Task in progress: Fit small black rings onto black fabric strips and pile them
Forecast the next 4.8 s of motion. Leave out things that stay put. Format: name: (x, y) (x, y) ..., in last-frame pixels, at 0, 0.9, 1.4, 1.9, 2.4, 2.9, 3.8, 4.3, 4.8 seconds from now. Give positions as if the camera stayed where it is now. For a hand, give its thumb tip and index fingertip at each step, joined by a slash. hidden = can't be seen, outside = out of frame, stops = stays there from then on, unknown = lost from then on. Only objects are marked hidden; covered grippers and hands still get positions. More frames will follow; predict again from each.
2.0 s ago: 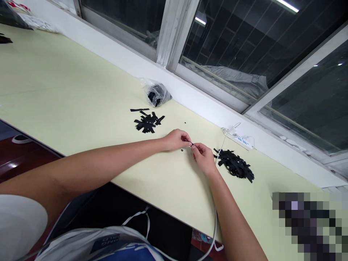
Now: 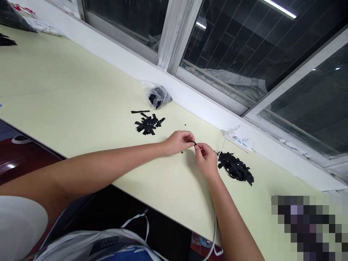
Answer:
black fabric strip: (194, 143) (201, 142) (200, 142) (199, 142) (198, 140) (196, 139) (191, 134) (190, 135) (193, 147)
small black ring: (182, 152) (182, 152) (182, 152) (182, 152) (182, 152) (182, 152) hidden hidden (196, 144)
left hand: (194, 145)/(194, 144) (197, 142)/(196, 148) (196, 142)/(195, 147) (196, 142)/(199, 143) (198, 141)/(199, 140) (197, 139)/(196, 138) (192, 134)/(191, 132) (192, 136)/(191, 135) (195, 146)/(195, 144)
right hand: (197, 147)/(194, 147) (204, 148)/(201, 144) (202, 148)/(199, 145) (200, 146)/(197, 145) (199, 144)/(197, 143) (196, 145)/(194, 144) (186, 154)/(183, 155) (198, 148)/(200, 145) (198, 144)/(202, 143)

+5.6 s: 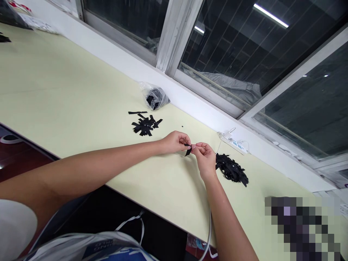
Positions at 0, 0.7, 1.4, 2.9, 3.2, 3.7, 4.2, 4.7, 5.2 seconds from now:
right hand: (193, 145)/(197, 145) (191, 147)/(195, 146) (190, 147)/(195, 146) (204, 144)/(204, 151) (206, 143)/(209, 152) (205, 142)/(207, 152) (201, 144)/(204, 150) (203, 150)/(206, 151) (202, 149)/(206, 150)

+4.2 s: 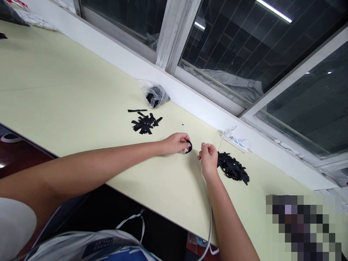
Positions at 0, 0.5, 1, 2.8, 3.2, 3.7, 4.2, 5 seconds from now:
left hand: (191, 145)/(190, 145) (191, 145)/(190, 145) (191, 145)/(190, 146) (184, 141)/(188, 143) (189, 143)/(188, 144) (186, 138)/(189, 139) (176, 127)/(179, 132) (172, 119)/(177, 121)
right hand: (202, 142)/(204, 148) (203, 148)/(207, 150) (203, 148)/(206, 149) (226, 154)/(226, 159) (232, 163)/(236, 166) (236, 155)/(237, 154) (211, 148)/(211, 148) (208, 148)/(208, 149)

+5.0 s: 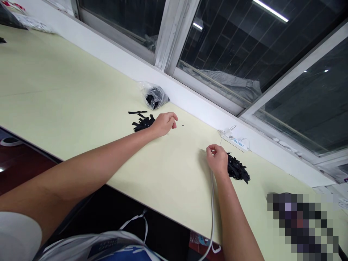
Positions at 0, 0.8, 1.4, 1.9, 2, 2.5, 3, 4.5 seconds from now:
black fabric strip: hidden hidden hidden hidden hidden (179, 155) (188, 144) (191, 146)
left hand: (173, 120)/(178, 122) (171, 121)/(176, 124) (158, 126)/(160, 126) (183, 135)/(181, 137) (186, 138)/(182, 141) (192, 146)/(189, 149) (190, 139)/(187, 145) (189, 145)/(193, 144)
right hand: (209, 148)/(209, 149) (208, 148)/(208, 149) (207, 148)/(206, 150) (205, 148)/(204, 149) (203, 147)/(203, 148) (188, 150)/(186, 151) (194, 146)/(192, 146) (196, 148)/(196, 150)

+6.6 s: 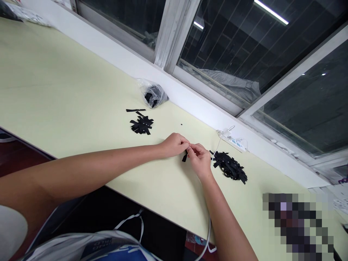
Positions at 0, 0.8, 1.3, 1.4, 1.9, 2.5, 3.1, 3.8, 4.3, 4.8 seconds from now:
black fabric strip: (189, 146) (196, 150) (207, 146) (202, 146) (195, 149) (195, 146) (195, 146) (190, 145) (191, 143) (193, 143)
black fabric strip: (185, 156) (184, 155) (165, 143) (164, 141) (161, 135) (157, 130) stops
left hand: (185, 145)/(185, 153) (190, 149)/(197, 151) (171, 134)/(170, 137) (169, 131)/(169, 133) (172, 134)/(171, 138) (189, 145)/(190, 147) (191, 148)/(190, 148) (189, 147)/(189, 144) (191, 146)/(191, 145) (191, 143)/(188, 141)
right hand: (188, 147)/(185, 146) (194, 148)/(193, 149) (208, 148)/(207, 149) (205, 148)/(204, 149) (198, 151)/(198, 153) (198, 146)/(200, 148) (195, 147)/(197, 146) (191, 148)/(192, 147) stops

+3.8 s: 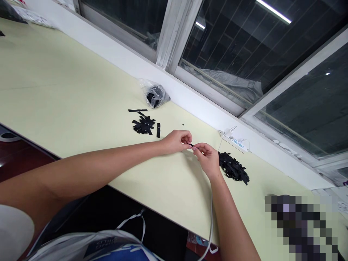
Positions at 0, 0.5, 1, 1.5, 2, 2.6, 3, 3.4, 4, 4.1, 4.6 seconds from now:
black fabric strip: (191, 145) (193, 144) (195, 143) (189, 141) (189, 141) (189, 143) (190, 144) (190, 144) (190, 153) stops
left hand: (191, 147)/(191, 144) (193, 146)/(192, 145) (192, 143)/(190, 142) (190, 143)/(188, 141) (189, 144)/(189, 142) (190, 145)/(189, 144) (190, 147)/(189, 146) (190, 147)/(189, 146) (188, 151)/(190, 153) stops
right hand: (193, 148)/(194, 147) (194, 146)/(195, 146) (195, 148)/(196, 147) (195, 155)/(192, 154) (196, 156)/(194, 157) (197, 156)/(197, 158) (198, 157)/(197, 158) (200, 155)/(197, 155) (192, 150)/(193, 148) stops

